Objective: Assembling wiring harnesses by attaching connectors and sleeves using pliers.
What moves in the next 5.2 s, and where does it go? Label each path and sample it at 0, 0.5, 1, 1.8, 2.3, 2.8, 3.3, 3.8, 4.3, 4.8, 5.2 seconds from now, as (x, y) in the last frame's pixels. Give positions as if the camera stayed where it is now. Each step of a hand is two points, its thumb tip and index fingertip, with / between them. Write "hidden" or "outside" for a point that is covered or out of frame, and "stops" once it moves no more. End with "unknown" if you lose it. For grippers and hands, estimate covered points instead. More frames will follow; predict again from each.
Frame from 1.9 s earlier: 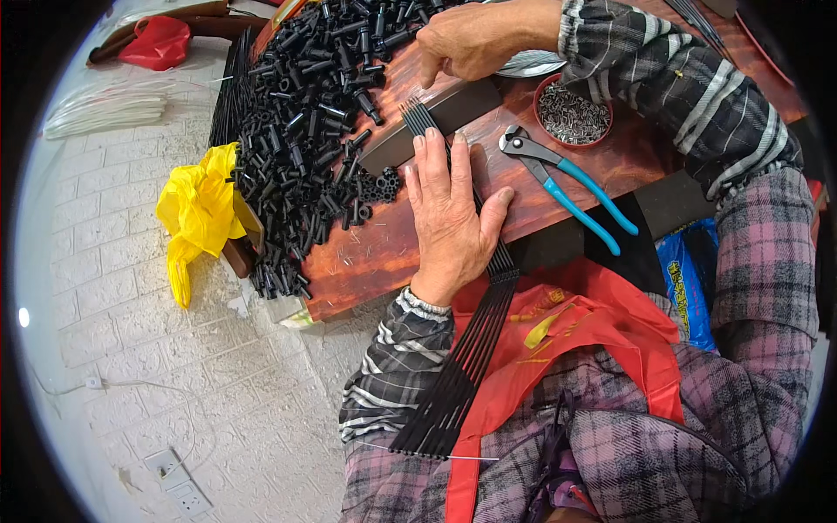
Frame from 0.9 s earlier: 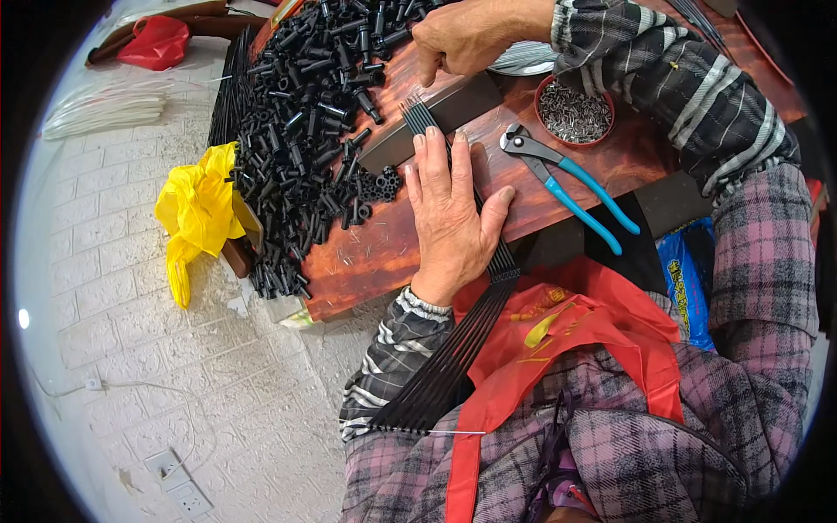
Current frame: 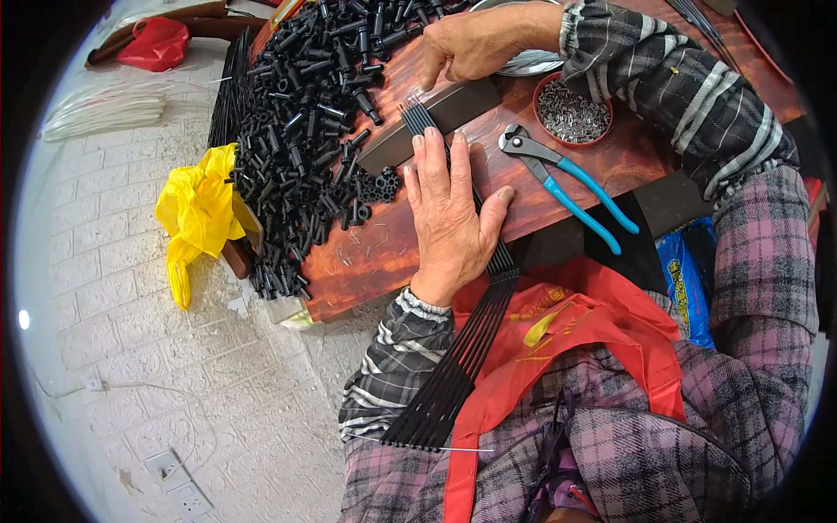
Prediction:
bundle of black umbrella ribs: hidden hidden hidden (494, 326) (432, 481) outside outside outside outside outside (501, 509)
right hand: (453, 49)/(430, 57) (426, 64)/(412, 63) (430, 60)/(407, 66) (468, 209)/(422, 182) outside/(468, 514) unknown

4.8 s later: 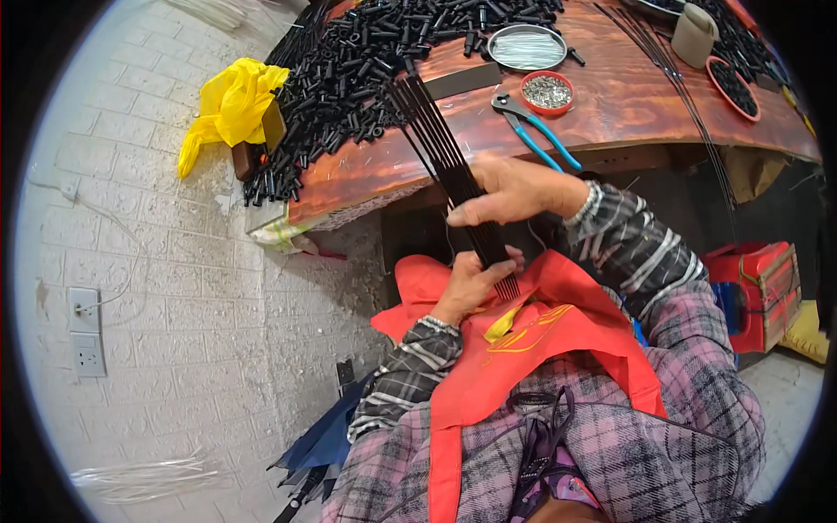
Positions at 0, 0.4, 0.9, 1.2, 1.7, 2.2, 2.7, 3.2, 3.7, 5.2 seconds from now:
bundle of black umbrella ribs: (458, 183) (459, 149) (476, 199) (476, 219) (457, 219) (420, 210) (343, 218) (350, 188) (374, 208) (474, 216)
long black plastic sleeve: hidden hidden hidden hidden hidden hidden hidden hidden (272, 147) (403, 136)
left hand: (519, 276)/(524, 263) (397, 139)/(404, 130) (385, 138)/(412, 92) (434, 175)/(438, 169) (425, 161)/(427, 157) (390, 156)/(396, 153) (265, 163)/(264, 159) (278, 120)/(278, 132) (286, 150)/(287, 145) (419, 140)/(420, 132)
right hand: (467, 229)/(474, 221) (462, 176)/(470, 174) (452, 171)/(447, 183) (450, 179)/(455, 194) (431, 179)/(433, 191) (401, 173)/(408, 181) (335, 180)/(341, 195) (346, 154)/(351, 168) (364, 165)/(369, 179) (445, 173)/(447, 183)

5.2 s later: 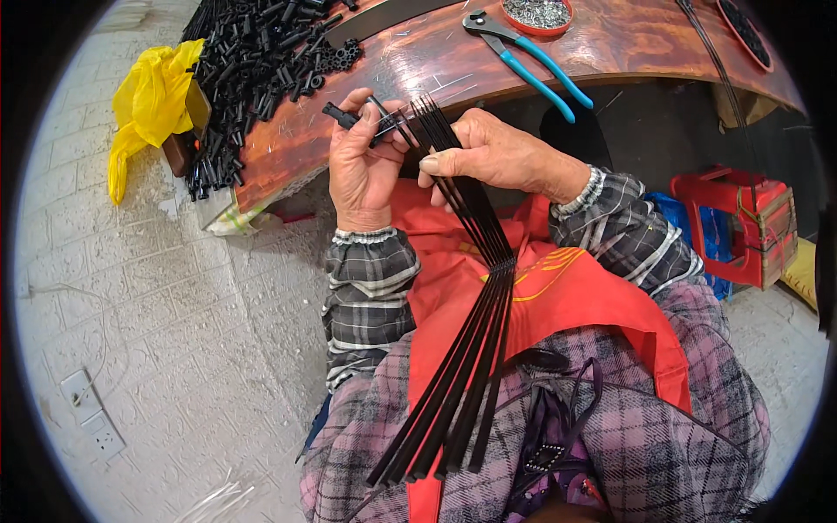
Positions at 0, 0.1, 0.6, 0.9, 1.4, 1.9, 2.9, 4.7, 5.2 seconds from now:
bundle of black umbrella ribs: (498, 259) (492, 256) (489, 258) (496, 255) (502, 245) (522, 242) (544, 232) (546, 211) (558, 223)
short black plastic notched connector: (388, 123) (384, 124) (378, 112) (387, 107) (396, 92) (406, 85) (436, 74) (429, 68) (441, 73)
long black plastic sleeve: (341, 115) (335, 115) (337, 128) (345, 120) (349, 109) (365, 109) (392, 109) (385, 108) (394, 114)
left hand: (374, 117)/(373, 100) (369, 116)/(367, 98) (379, 129)/(370, 100) (389, 126)/(380, 95) (392, 116)/(385, 86) (413, 108)/(411, 90) (439, 95)/(431, 84) (424, 95)/(425, 78) (438, 102)/(430, 76)
right hand: (436, 181)/(440, 193) (433, 180)/(436, 192) (430, 181)/(434, 192) (436, 175)/(441, 189) (441, 159)/(445, 174) (454, 159)/(460, 175) (475, 123)/(477, 132) (471, 107)/(498, 128) (486, 112)/(506, 135)

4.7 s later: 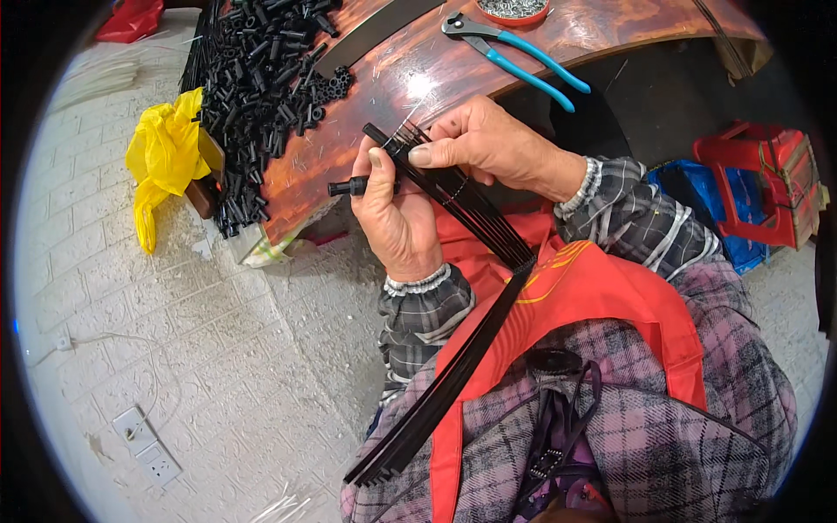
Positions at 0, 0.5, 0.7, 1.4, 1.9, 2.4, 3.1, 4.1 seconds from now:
bundle of black umbrella ribs: (515, 255) (529, 264) (539, 261) (499, 275) (459, 320) (472, 325) (484, 332) (467, 329)
short black plastic notched connector: (381, 137) (391, 142) (402, 138) (368, 160) (338, 196) (361, 177) (363, 195) (365, 206)
long black plastic sleeve: (351, 187) (358, 193) (367, 186) (339, 207) (323, 241) (316, 234) (312, 160) (328, 176)
left hand: (381, 168)/(381, 145) (392, 174)/(385, 143) (401, 166)/(386, 131) (368, 183)/(348, 149) (351, 227)/(329, 182) (325, 229)/(337, 201) (318, 163)/(338, 136) (342, 197)/(345, 150)
right hand: (428, 167)/(461, 178) (440, 171)/(468, 185) (455, 162)/(474, 180) (411, 183)/(424, 183) (375, 222)/(354, 198) (398, 209)/(379, 194) (405, 218)/(390, 211) (398, 218)/(391, 218)

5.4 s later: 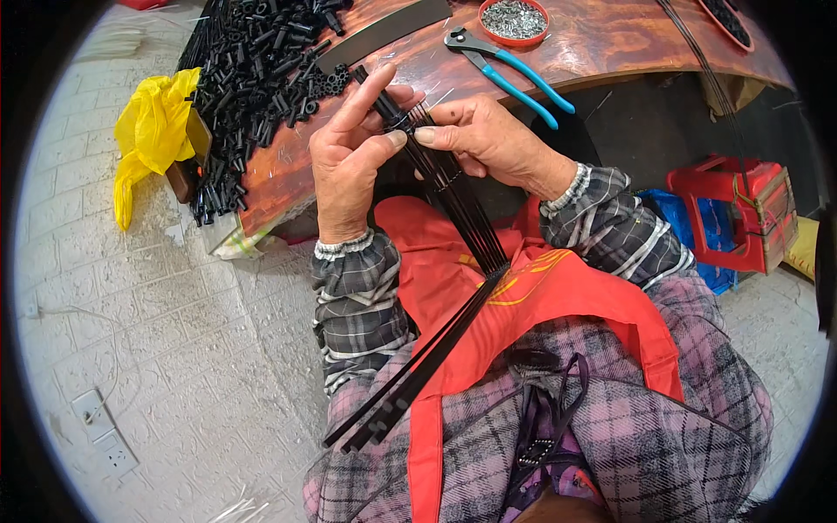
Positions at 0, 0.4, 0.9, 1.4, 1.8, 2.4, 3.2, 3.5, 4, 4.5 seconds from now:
bundle of black umbrella ribs: (492, 259) (506, 247) (520, 234) (509, 234) (511, 229) (525, 218) (515, 226) (516, 226) (463, 256) (445, 263)
short black plastic notched connector: (399, 123) (410, 116) (427, 107) (415, 104) (416, 102) (416, 101) (417, 115) (422, 110) (369, 136) (355, 143)
long black plastic sleeve: (381, 99) (390, 95) (409, 88) (396, 86) (399, 86) (397, 82) (391, 95) (397, 89) (344, 107) (330, 116)
left hand: (410, 148)/(402, 82) (421, 142)/(404, 79) (435, 127)/(418, 69) (428, 125)/(410, 77) (431, 121)/(412, 73) (433, 131)/(392, 76) (419, 135)/(366, 90) (421, 136)/(369, 90) (359, 153)/(328, 103) (358, 168)/(319, 110)
right hand: (433, 143)/(421, 147) (443, 134)/(429, 140) (456, 123)/(446, 135) (442, 121)/(433, 133) (443, 121)/(447, 140) (450, 129)/(439, 139) (443, 142)/(427, 136) (445, 137)/(421, 119) (400, 153)/(384, 145) (387, 158)/(373, 148)

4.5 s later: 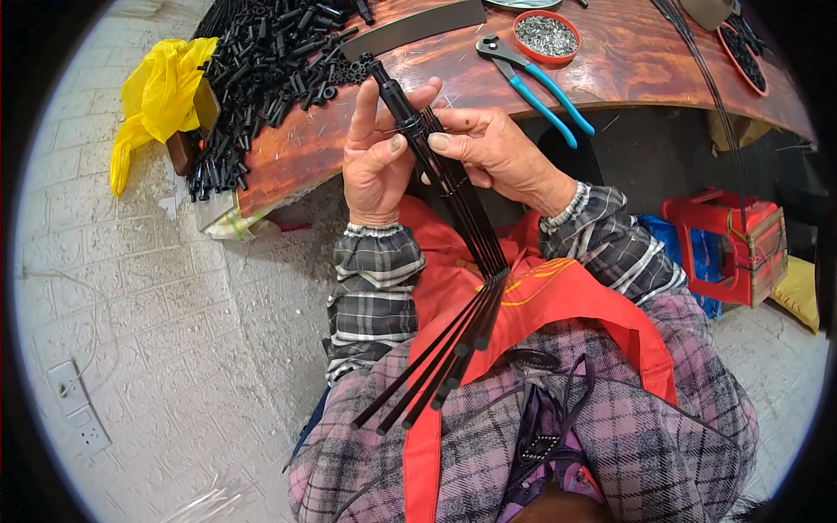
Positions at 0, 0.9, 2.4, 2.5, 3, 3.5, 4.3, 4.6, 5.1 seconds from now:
bundle of black umbrella ribs: (492, 263) (575, 219) (555, 277) (546, 268) (541, 261) (532, 280) (479, 285) (453, 285) (455, 287)
short black plastic notched connector: (412, 127) (464, 77) (544, 216) (532, 205) (525, 191) (510, 218) (448, 232) (413, 239) (414, 243)
long black plastic sleeve: (391, 93) (446, 44) (521, 185) (508, 174) (499, 160) (478, 182) (409, 208) (369, 216) (373, 219)
left hand: (413, 153)/(378, 85) (601, 307)/(592, 153) (544, 233)/(526, 208) (533, 221)/(514, 198) (531, 216)/(518, 188) (515, 233)/(504, 214) (444, 255)/(450, 224) (392, 253)/(403, 218) (378, 257)/(401, 218)
right hand: (446, 148)/(424, 135) (509, 105)/(478, 92) (569, 249)/(566, 256) (557, 242)/(555, 248) (543, 227)/(549, 237) (525, 243)/(523, 239) (464, 255)/(491, 258) (442, 263)/(469, 256) (447, 284)/(463, 267)

